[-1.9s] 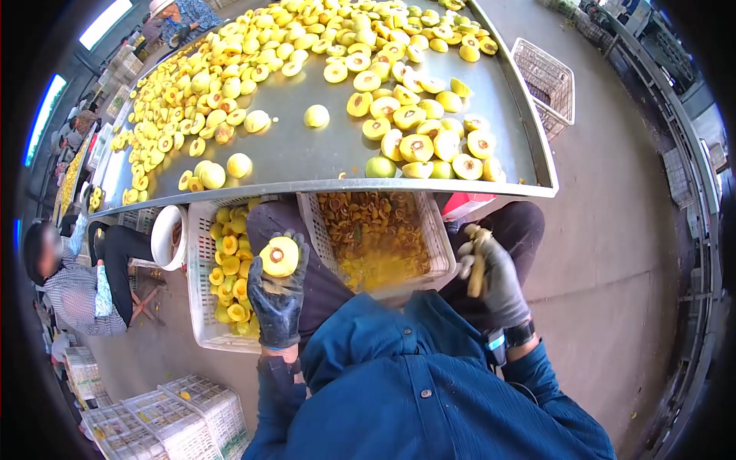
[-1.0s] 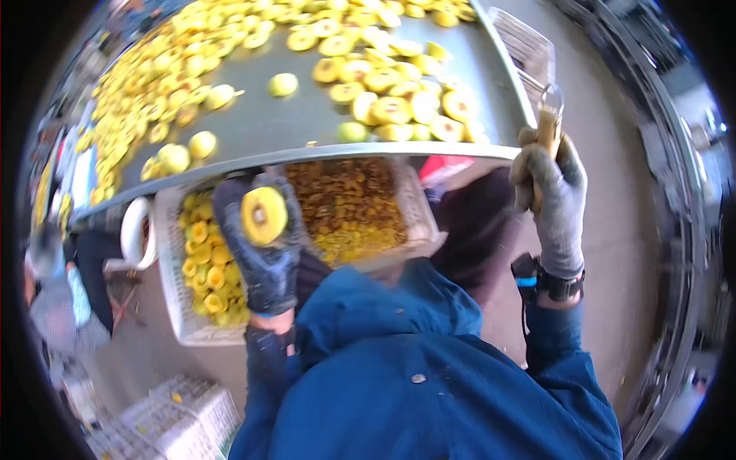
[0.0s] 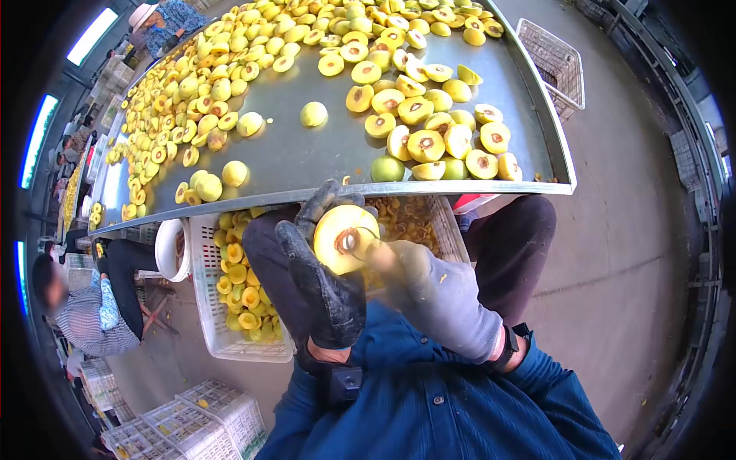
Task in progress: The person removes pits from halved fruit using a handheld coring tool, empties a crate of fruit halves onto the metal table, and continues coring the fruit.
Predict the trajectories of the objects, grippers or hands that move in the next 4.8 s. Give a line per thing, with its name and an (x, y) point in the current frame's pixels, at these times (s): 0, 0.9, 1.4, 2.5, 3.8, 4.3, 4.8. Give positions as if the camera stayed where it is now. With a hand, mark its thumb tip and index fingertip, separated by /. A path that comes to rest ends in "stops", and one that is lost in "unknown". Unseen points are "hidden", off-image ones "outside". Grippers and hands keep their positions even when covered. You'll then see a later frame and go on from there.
wooden-handled coring tool: (373, 250) (362, 250) (363, 271) (378, 276) (461, 181) (430, 178) (378, 226)
yellow peach half: (345, 238) (346, 220) (356, 239) (333, 218) hidden hidden hidden
yellow peach half: (399, 143) (399, 143) (399, 143) (399, 143) (392, 132) (368, 190) (360, 207)
peach pit with flesh: hidden hidden hidden hidden (393, 131) (365, 187) (363, 209)
left hand: (284, 232)/(338, 193) (333, 202)/(336, 188) (320, 215)/(353, 206) (307, 202)/(330, 184) (391, 138)/(379, 116) (394, 186)/(365, 157) (320, 190)/(348, 178)
right hand: (379, 274)/(391, 253) (368, 282)/(381, 255) (374, 300)/(381, 275) (382, 301)/(373, 294) (446, 194)/(455, 183) (408, 199)/(436, 183) (393, 246)/(406, 238)

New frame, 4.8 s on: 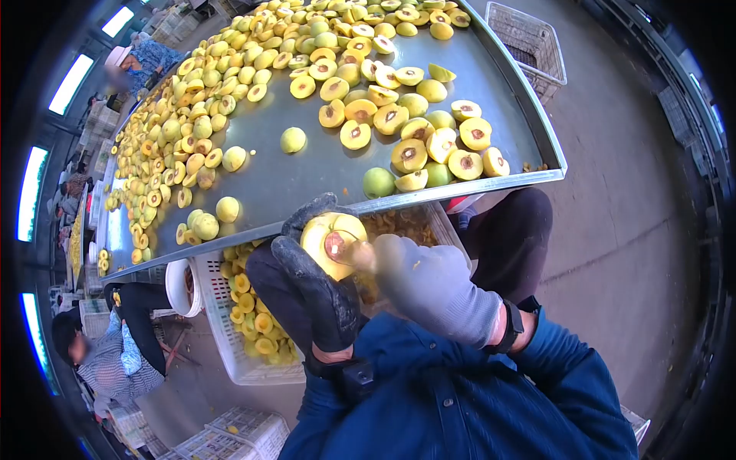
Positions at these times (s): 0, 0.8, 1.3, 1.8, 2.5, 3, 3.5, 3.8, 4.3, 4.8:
wooden-handled coring tool: (359, 254) (351, 251) (363, 257) (387, 270) (368, 304) (368, 292) (376, 271) (373, 250) (397, 222) (341, 181)
yellow peach half: (333, 244) (337, 243) (349, 245) (363, 251) (353, 278) (355, 266) (347, 246) (356, 254) (356, 265) (281, 274)
peach pit with flesh: (336, 245) (323, 243) (327, 242) (349, 248) (344, 261) (339, 271) (357, 255) (366, 247) (379, 235) (364, 216)
left hand: (291, 236)/(320, 215) (289, 239)/(319, 214) (305, 232)/(330, 210) (308, 227)/(361, 204) (293, 258)/(335, 247) (308, 252)/(348, 235) (338, 243)/(338, 219) (373, 262)/(342, 233) (333, 262)/(355, 236) (261, 271)/(261, 251)
right hand: (376, 270)/(388, 262) (384, 275)/(389, 257) (393, 286)/(392, 260) (398, 300)/(402, 283) (386, 334)/(379, 311) (383, 312)/(385, 297) (379, 301)/(379, 291) (365, 276)/(373, 235) (382, 243)/(380, 241) (349, 195)/(356, 183)

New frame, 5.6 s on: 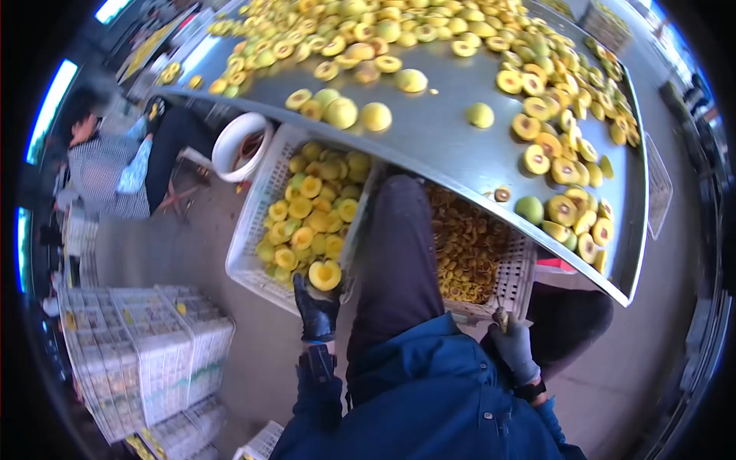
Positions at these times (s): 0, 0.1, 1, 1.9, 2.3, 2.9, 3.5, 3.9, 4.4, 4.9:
wooden-handled coring tool: (503, 319) (500, 318) hidden (598, 233) (577, 263) (548, 265) (571, 258) (558, 280) (533, 282) (535, 284)
yellow peach half: (561, 209) (561, 209) (561, 209) (558, 237) (539, 226) (549, 244) (555, 231) (512, 237) (534, 266) (511, 266)
left hand: (310, 275)/(317, 263) (290, 274)/(308, 261) (559, 217)/(559, 185) (583, 223)/(582, 212) (581, 233)/(566, 201) (594, 240)/(578, 226) (589, 243)/(588, 211) (544, 251)/(529, 212) (580, 235)/(575, 234) (552, 235)/(545, 250)
right hand: (492, 326)/(498, 319) (491, 326)/(498, 318) (500, 320)/(503, 312) (589, 245)/(576, 231) (568, 269)/(579, 260) (542, 291)/(558, 283) (558, 280)/(561, 271) (552, 289)/(563, 292) (535, 296)/(545, 298) (542, 306)/(548, 299)

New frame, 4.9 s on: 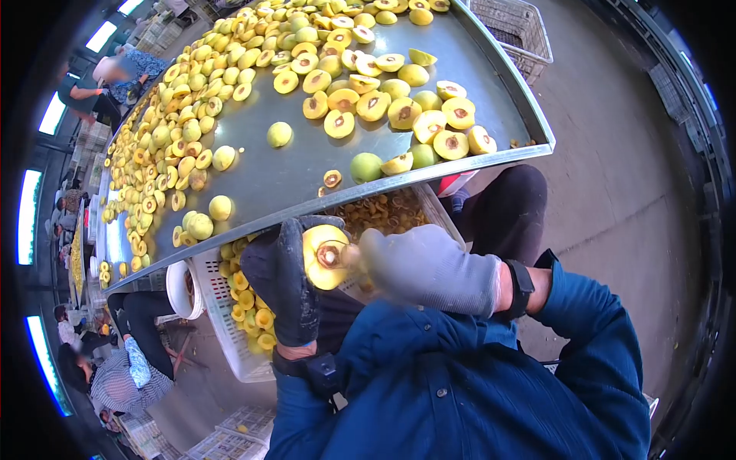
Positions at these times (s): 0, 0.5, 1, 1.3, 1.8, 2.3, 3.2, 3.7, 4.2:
wooden-handled coring tool: (348, 256) (358, 247) (344, 257) (342, 251) (351, 263) (365, 280) (355, 280) (348, 287) hidden
yellow peach half: (327, 255) (332, 238) (322, 245) (317, 244) (322, 245) (344, 256) (335, 255) (326, 265) (294, 246)
left hand: (294, 223)/(321, 227) (324, 211)/(328, 195) (296, 243)/(315, 221) (314, 243)/(301, 228) (289, 259)/(299, 227) (329, 240)/(349, 232) (286, 240)/(325, 233) (279, 245)/(318, 249) (279, 240)/(276, 222)
right hand: (376, 267)/(382, 254) (365, 279)/(363, 264) (357, 280)/(366, 259) (357, 273)/(366, 252) (360, 288)/(364, 273) (374, 305)/(371, 285) (365, 306)/(358, 293) (365, 301)/(369, 291) (421, 258)/(426, 252)

